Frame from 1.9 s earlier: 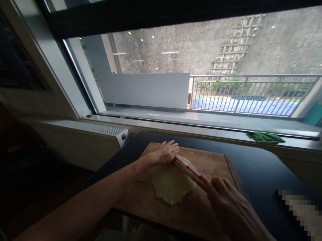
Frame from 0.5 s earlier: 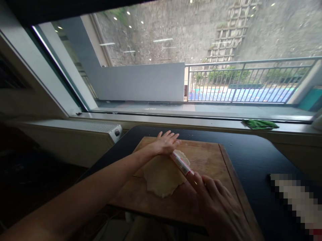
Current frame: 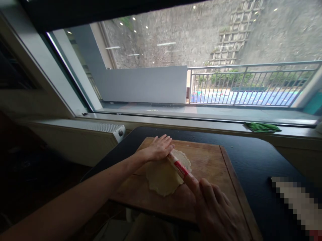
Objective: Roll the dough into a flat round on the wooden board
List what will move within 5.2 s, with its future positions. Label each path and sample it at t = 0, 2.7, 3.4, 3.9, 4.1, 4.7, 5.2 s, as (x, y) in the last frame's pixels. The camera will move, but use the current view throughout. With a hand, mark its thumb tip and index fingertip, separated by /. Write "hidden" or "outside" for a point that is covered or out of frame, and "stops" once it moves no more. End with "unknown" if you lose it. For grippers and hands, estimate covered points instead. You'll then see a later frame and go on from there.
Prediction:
wooden rolling pin with red and white label: (184, 174) (179, 181) (189, 180) (184, 158) (188, 156) (187, 169) (183, 174)
left hand: (174, 145)/(173, 139) (189, 153)/(189, 145) (206, 161)/(209, 148) (177, 166)/(183, 160) (178, 147)/(178, 145) (183, 156)/(181, 147) (175, 163)/(175, 154)
right hand: (203, 200)/(191, 177) (169, 229)/(169, 204) (245, 174)/(237, 164) (197, 152)/(187, 148) (197, 158)/(189, 156) (192, 158)/(195, 150) (188, 165)/(191, 155)

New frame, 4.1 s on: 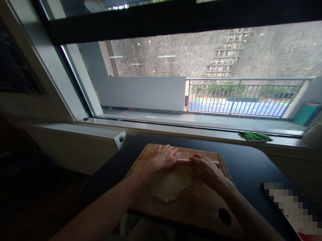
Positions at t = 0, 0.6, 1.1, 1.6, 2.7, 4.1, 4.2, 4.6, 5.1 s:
wooden rolling pin with red and white label: (189, 162) (188, 175) (184, 179) (182, 195) (176, 202) (172, 210) (177, 192) (174, 202) (183, 186)
left hand: (180, 153)/(179, 152) (185, 163)/(182, 154) (177, 169)/(177, 161) (165, 186)/(170, 175) (156, 191)/(160, 176) (151, 181)/(151, 166) (163, 160)/(160, 152) (158, 166)/(160, 156) (169, 148)/(171, 144)
right hand: (197, 165)/(190, 162) (193, 164)/(195, 157) (189, 170)/(191, 162) (182, 203)/(186, 181) (182, 221)/(185, 191) (202, 234)/(187, 209) (199, 213)/(190, 193) (204, 228)/(188, 205) (206, 210)/(193, 193)

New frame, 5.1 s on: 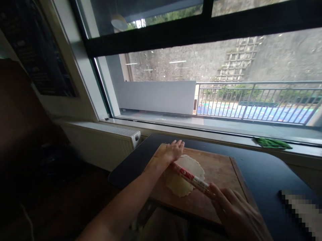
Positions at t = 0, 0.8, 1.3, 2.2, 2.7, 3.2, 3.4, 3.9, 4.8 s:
wooden rolling pin with red and white label: (196, 182) (199, 181) (204, 178) (190, 186) (205, 178) (200, 160) (198, 149) (192, 171) (198, 179)
left hand: (182, 147)/(183, 144) (187, 150)/(189, 150) (193, 147)/(194, 145) (184, 153)/(185, 150) (192, 147)/(190, 150) (176, 161)/(180, 159) (173, 153)/(177, 151) (173, 156)/(179, 155) (193, 145)/(188, 141)
right hand: (220, 202)/(208, 187) (215, 196)/(206, 181) (220, 195)/(211, 177) (211, 215)/(196, 187) (189, 190)/(186, 179) (173, 184)/(171, 181) (179, 198)/(173, 194) (207, 184)/(195, 169) (209, 195)/(198, 175)

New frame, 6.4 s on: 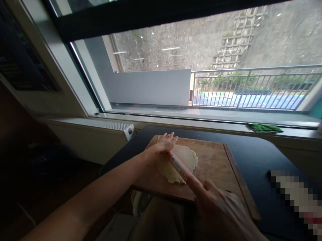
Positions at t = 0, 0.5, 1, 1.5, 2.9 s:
wooden rolling pin with red and white label: (183, 171) (185, 169) (193, 162) (211, 159) (175, 174)
flat round of pale dough: (178, 163) (178, 163) (178, 163) (177, 165) (168, 166)
left hand: (178, 139)/(177, 136) (182, 135)/(180, 131) (179, 122)/(180, 123) (178, 149)/(171, 149) (165, 146)/(165, 141)
right hand: (204, 196)/(188, 168) (202, 195)/(189, 172) (207, 172)/(200, 169) (229, 174)/(219, 168) (195, 199)/(179, 177)

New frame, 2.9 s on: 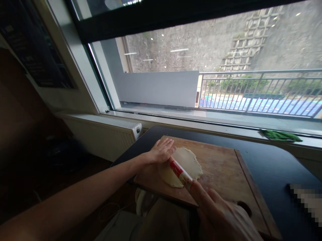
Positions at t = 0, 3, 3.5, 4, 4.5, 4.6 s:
wooden rolling pin with red and white label: (185, 178) (188, 171) (190, 175) (197, 169) stops
left hand: (175, 148)/(174, 142) (169, 138)/(171, 137) (182, 148)/(182, 143) (189, 140)/(186, 136) (185, 142)/(184, 138) (189, 139)/(187, 136)

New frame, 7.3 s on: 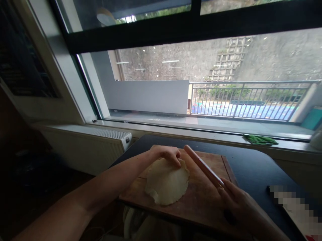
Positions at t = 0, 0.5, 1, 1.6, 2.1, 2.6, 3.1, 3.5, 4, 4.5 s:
wooden rolling pin with red and white label: (211, 176) (201, 174) (191, 180) (191, 183) (187, 187) (183, 191) (198, 178) (209, 179) (207, 178) (184, 190)
flat round of pale dough: (167, 181) (173, 185) (173, 185) (173, 185) (173, 185) (173, 185) (173, 185) (174, 185) (172, 180) (173, 183)
left hand: (181, 167)/(177, 163) (164, 144)/(163, 147) (181, 154)/(183, 150) (184, 152)/(185, 148) (177, 156)/(177, 151) (167, 161)/(167, 153) (179, 138)/(181, 140) (176, 163)/(177, 163) (167, 161)/(166, 162) (173, 158)/(175, 150)
right hand: (221, 188)/(214, 182) (217, 196)/(210, 181) (207, 198)/(196, 184) (208, 206)/(194, 187) (212, 212)/(195, 192) (208, 219)/(191, 198) (219, 198)/(210, 184) (225, 198)/(217, 188) (224, 198)/(218, 189) unknown

